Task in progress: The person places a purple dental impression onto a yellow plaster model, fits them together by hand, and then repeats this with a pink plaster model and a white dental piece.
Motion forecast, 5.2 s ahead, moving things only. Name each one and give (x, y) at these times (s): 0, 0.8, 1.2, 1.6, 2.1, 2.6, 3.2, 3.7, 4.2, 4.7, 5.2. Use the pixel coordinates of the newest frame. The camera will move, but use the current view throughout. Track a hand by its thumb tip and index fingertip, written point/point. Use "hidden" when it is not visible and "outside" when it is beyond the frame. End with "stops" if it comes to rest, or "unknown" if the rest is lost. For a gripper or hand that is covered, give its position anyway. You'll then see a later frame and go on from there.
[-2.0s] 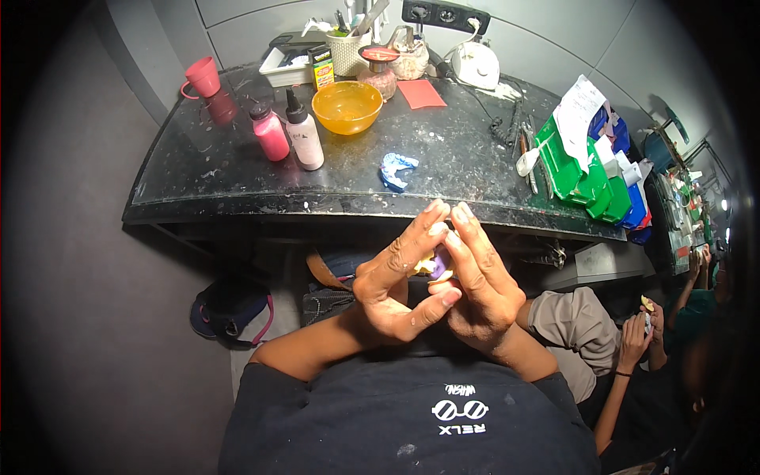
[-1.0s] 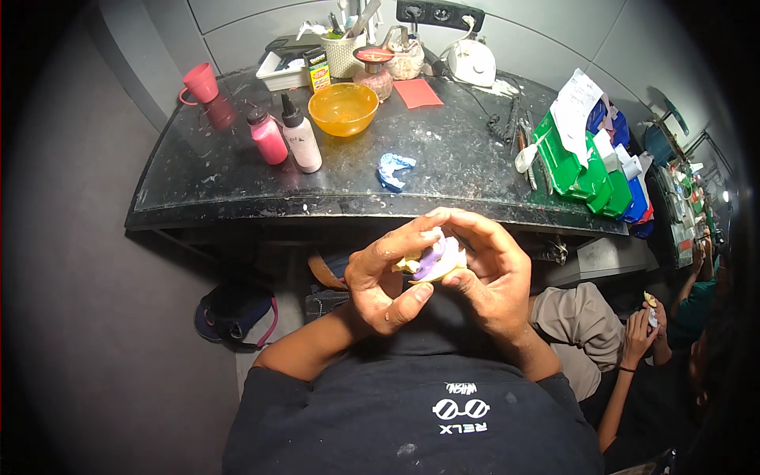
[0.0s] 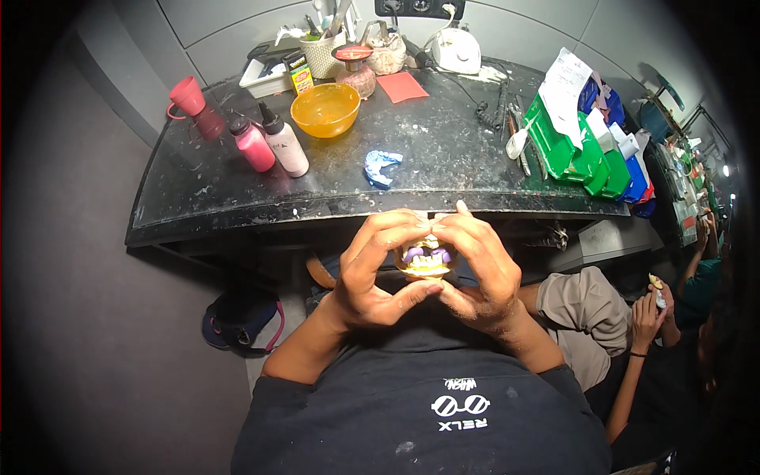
yellow plaster dental model with purple impression: (425, 256) (424, 253) (423, 252) (422, 249) (421, 254) (418, 261) (410, 278) (410, 274) (413, 266) (427, 251) (421, 234)
left hand: (439, 285)/(425, 225) (426, 285)/(410, 218) (425, 282)/(411, 220) (423, 278)/(409, 210) (423, 274)/(416, 222) (397, 296)/(408, 225) (397, 253)/(413, 243) (398, 273)/(412, 236) (399, 292)/(414, 228) (430, 282)/(415, 219) (430, 257)/(415, 207)
right hand: (427, 275)/(439, 226) (435, 271)/(440, 229) (435, 269)/(441, 231) (436, 266)/(442, 228) (435, 270)/(441, 235) (424, 286)/(442, 241) (415, 298)/(435, 257) (417, 294)/(436, 258) (420, 290)/(439, 248) (432, 271)/(444, 222) (436, 241)/(439, 209)

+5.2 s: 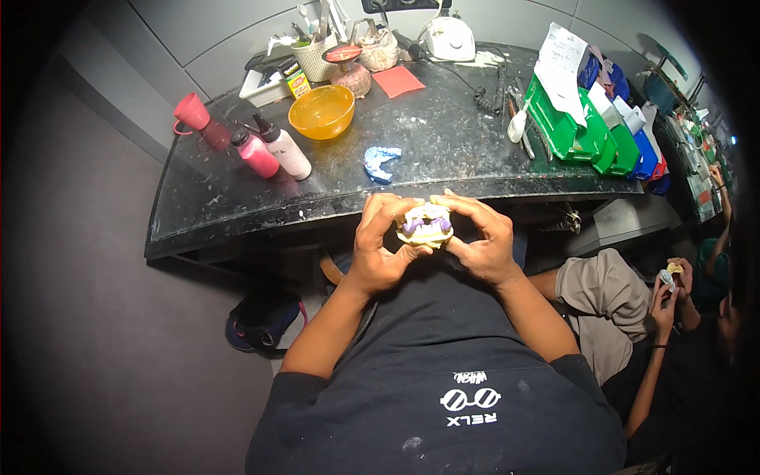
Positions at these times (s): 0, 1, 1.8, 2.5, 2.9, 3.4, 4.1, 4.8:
yellow plaster dental model with purple impression: (425, 226) (425, 221) (424, 220) (426, 218) (425, 218) (425, 219) (436, 88) (440, 98)
left hand: (435, 248)/(417, 200) (434, 239)/(413, 193) (431, 236)/(409, 191) (432, 234)/(411, 191) (432, 236)/(411, 193) (433, 237)/(412, 194) (443, 100)/(425, 61) (447, 113)/(435, 77)

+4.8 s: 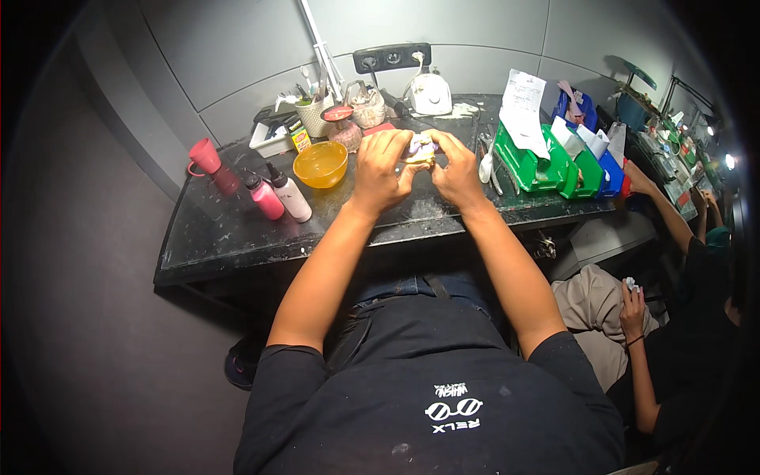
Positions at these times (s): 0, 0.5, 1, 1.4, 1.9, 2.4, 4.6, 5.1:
left hand: (424, 162)/(412, 132) (423, 162)/(409, 133) (415, 159)/(406, 129) (415, 165)/(404, 134) (414, 158)/(405, 130) (375, 144)/(377, 135) (386, 154)/(385, 137) (397, 160)/(395, 134)

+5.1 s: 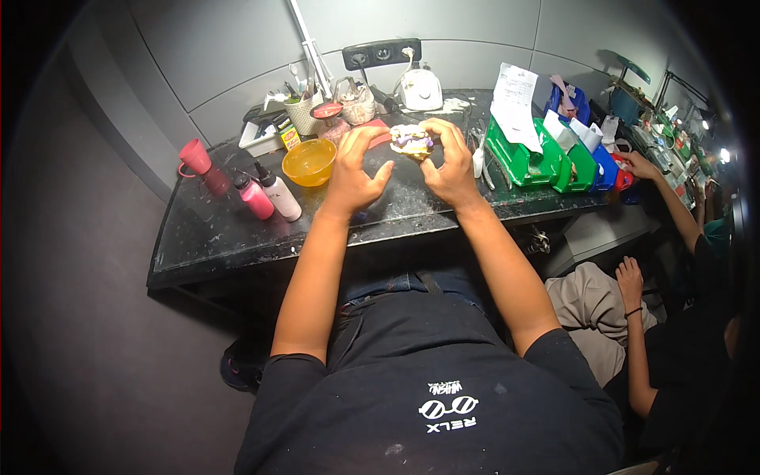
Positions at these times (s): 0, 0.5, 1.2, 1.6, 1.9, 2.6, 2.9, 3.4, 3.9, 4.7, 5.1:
yellow plaster dental model with purple impression: (411, 140) (403, 151) (400, 157) (418, 145) (540, 126) (532, 159) (532, 159) (532, 159) (532, 159) (533, 160) (527, 150)
left hand: (386, 157)/(384, 130) (393, 166)/(392, 129) (386, 166)/(391, 138) (398, 165)/(390, 126) (402, 161)/(385, 117) (395, 158)/(381, 120) (363, 151)/(358, 131) (375, 212)/(347, 182) (375, 216)/(345, 183) unknown
right hand: (423, 151)/(426, 124) (415, 161)/(411, 133) (410, 166)/(406, 136) (435, 156)/(437, 124) (531, 133)/(549, 117) (540, 155)/(552, 144) (498, 171)/(505, 160) (502, 215)/(505, 207) (520, 248)/(544, 236) (532, 164)/(537, 143) (529, 154)/(532, 141)

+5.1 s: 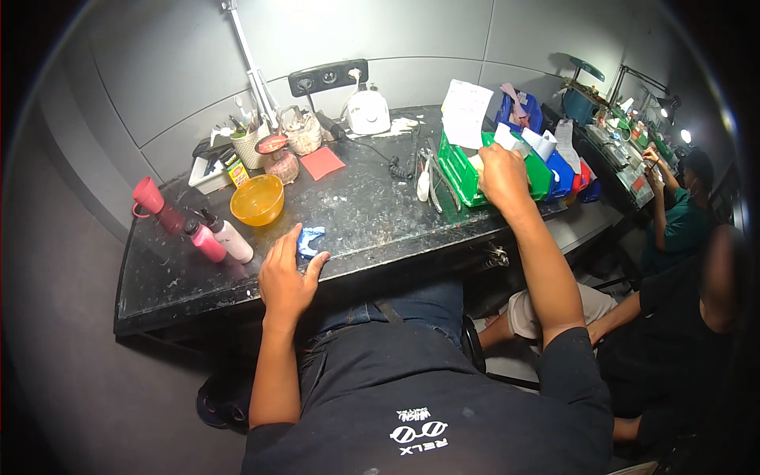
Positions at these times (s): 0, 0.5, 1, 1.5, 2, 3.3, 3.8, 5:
pink plaster dental model: (527, 182) (527, 182) (527, 182) (527, 182) (527, 182) (541, 170) (541, 174) (485, 240)
right hand: (481, 169)/(483, 156) (488, 155)/(503, 149) (488, 151)/(502, 150) (484, 146)/(492, 142) (475, 153)/(478, 141) (537, 168)/(538, 158) (550, 182)/(536, 173) (507, 241)/(483, 213)

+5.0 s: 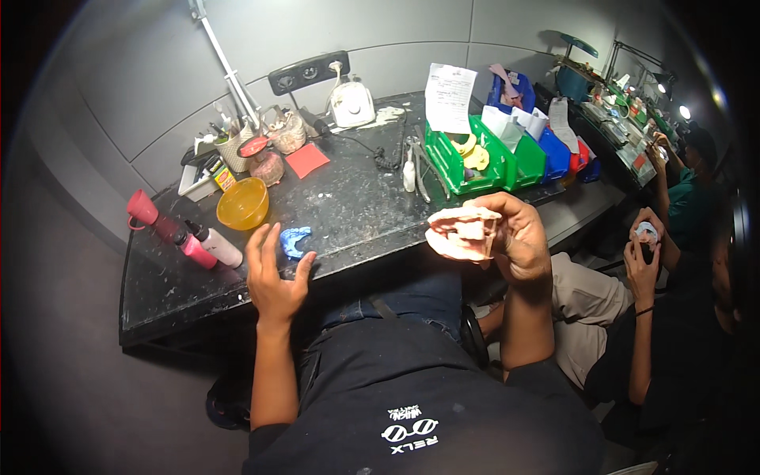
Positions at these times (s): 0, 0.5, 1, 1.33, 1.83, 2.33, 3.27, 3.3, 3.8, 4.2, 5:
pink plaster dental model: (463, 234) (373, 274) (343, 277) (338, 272) (315, 256) stops
left hand: (307, 252)/(276, 226) (366, 285)/(340, 244) (342, 287)/(322, 248) (342, 289)/(319, 245) (319, 269)/(302, 240) stops
right hand: (494, 231)/(468, 202) (385, 282)/(381, 245) (398, 291)/(394, 237) (508, 246)/(514, 223) (546, 223)/(552, 210) (581, 223)/(585, 215) (550, 198)/(549, 200) (550, 198)/(549, 200) (538, 199)/(537, 203) (537, 199)/(536, 203) (557, 198)/(559, 194)

